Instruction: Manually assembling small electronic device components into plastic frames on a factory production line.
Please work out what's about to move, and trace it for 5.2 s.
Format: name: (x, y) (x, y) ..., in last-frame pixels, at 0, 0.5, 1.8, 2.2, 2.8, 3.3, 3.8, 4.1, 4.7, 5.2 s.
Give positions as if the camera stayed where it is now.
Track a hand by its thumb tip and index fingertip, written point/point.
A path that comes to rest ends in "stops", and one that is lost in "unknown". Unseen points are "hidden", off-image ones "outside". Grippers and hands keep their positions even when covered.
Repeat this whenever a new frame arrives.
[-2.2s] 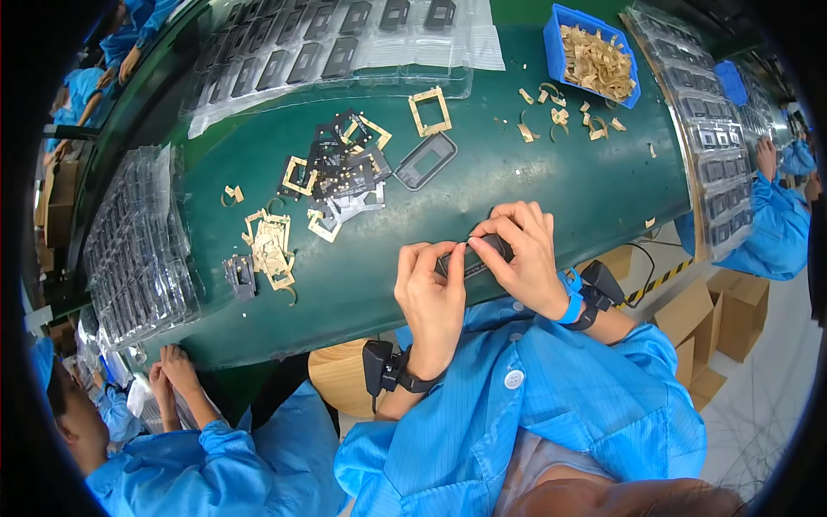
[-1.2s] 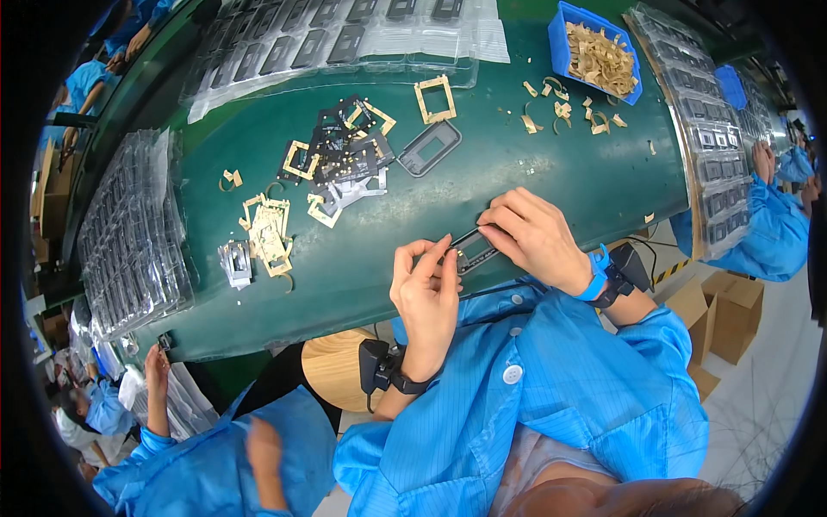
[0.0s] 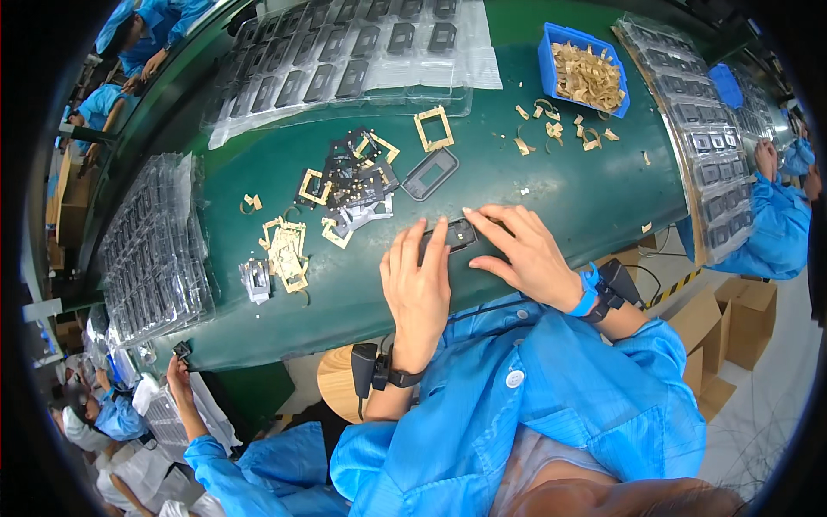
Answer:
black plastic device frame: (451, 238) (465, 237) (480, 250) (484, 248) (474, 261) (470, 266) (465, 265) (464, 263) (477, 261) (471, 265)
small tan backing strip: hidden hidden hidden hidden hidden hidden hidden (460, 264) (497, 258) (606, 63)
left hand: (441, 246)/(437, 222) (482, 261)/(470, 247) (476, 265)/(473, 247) (475, 264)/(473, 247) (465, 275)/(466, 253) (467, 287)/(458, 256) (470, 286)/(450, 251) (465, 282)/(445, 249) (469, 287)/(449, 255) (469, 296)/(461, 271)
right hand: (478, 264)/(475, 213) (491, 283)/(487, 262) (495, 261)/(487, 237) (497, 257)/(487, 235) (491, 261)/(475, 239) (474, 273)/(471, 266) (474, 273)/(469, 273) (473, 273)/(467, 275) (514, 247)/(504, 251) (620, 73)/(616, 64)

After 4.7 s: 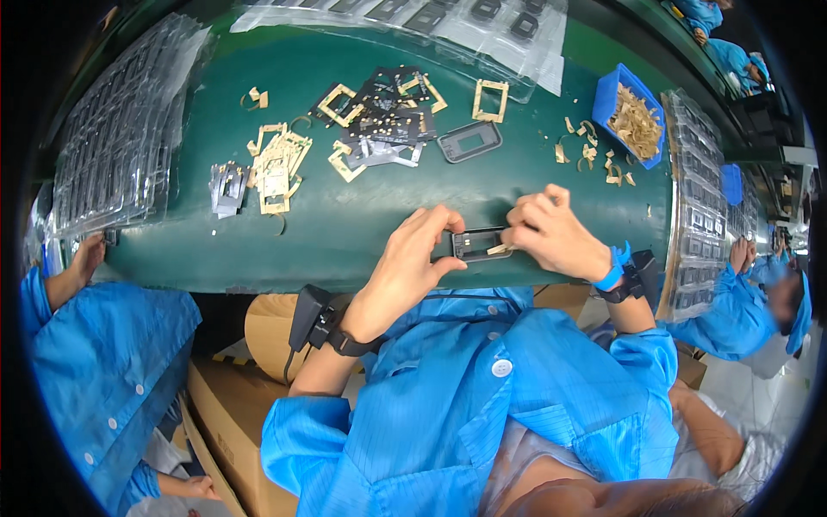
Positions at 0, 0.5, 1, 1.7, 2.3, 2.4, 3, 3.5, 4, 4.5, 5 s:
black plastic device frame: (481, 244) (457, 248) (461, 247) (460, 250) (464, 249) (464, 249) (466, 246) (460, 246) (465, 242) (461, 238) (471, 195)
small tan backing strip: (499, 248) (657, 122) hidden hidden hidden hidden hidden hidden hidden hidden hidden
left hand: (465, 267)/(459, 228) (460, 277)/(463, 248) (468, 266)/(471, 248) (467, 269)/(474, 257) (463, 271)/(474, 259) (465, 269)/(474, 259) (465, 264)/(464, 260) (465, 265)/(469, 255) (464, 261)/(463, 256) (466, 260)/(456, 258) (475, 231)/(463, 221)
right hand: (519, 243)/(509, 244) (664, 136)/(666, 128) (494, 257)/(499, 249) (504, 269)/(496, 257) (504, 269)/(497, 257) (503, 271)/(497, 259) (506, 266)/(496, 253) (497, 273)/(489, 257) (508, 261)/(508, 251) (500, 259)/(505, 250) (505, 218)/(515, 210)

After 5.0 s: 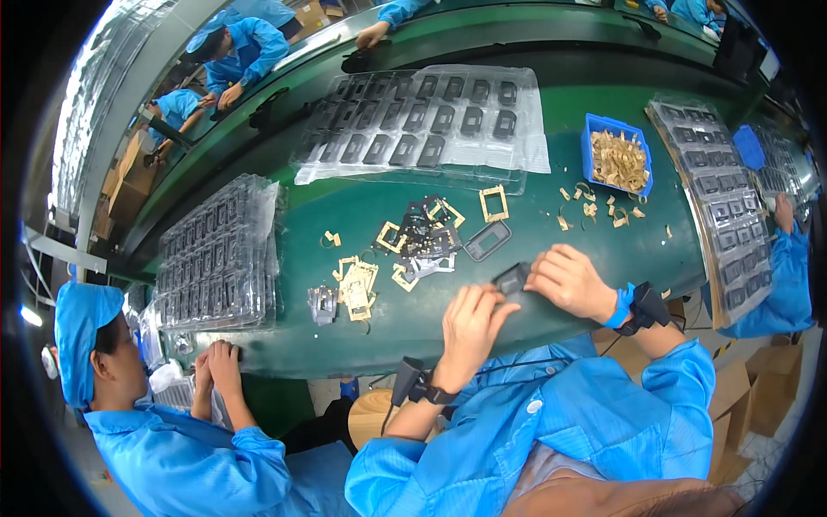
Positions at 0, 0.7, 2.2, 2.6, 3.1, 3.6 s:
black plastic device frame: (512, 279) (521, 290) (489, 278) stops
yellow-backed adhesive gasket: (494, 203) (501, 217) (526, 309) (524, 307) stops
left hand: (511, 307)/(498, 303) (508, 316)/(507, 285) (521, 329)/(517, 323) (519, 323)/(512, 322) stops
right hand: (532, 291)/(536, 282) (513, 204)/(519, 203) (544, 317)/(546, 313) (539, 311)/(545, 308) (538, 310)/(547, 303) (539, 313)/(548, 296)

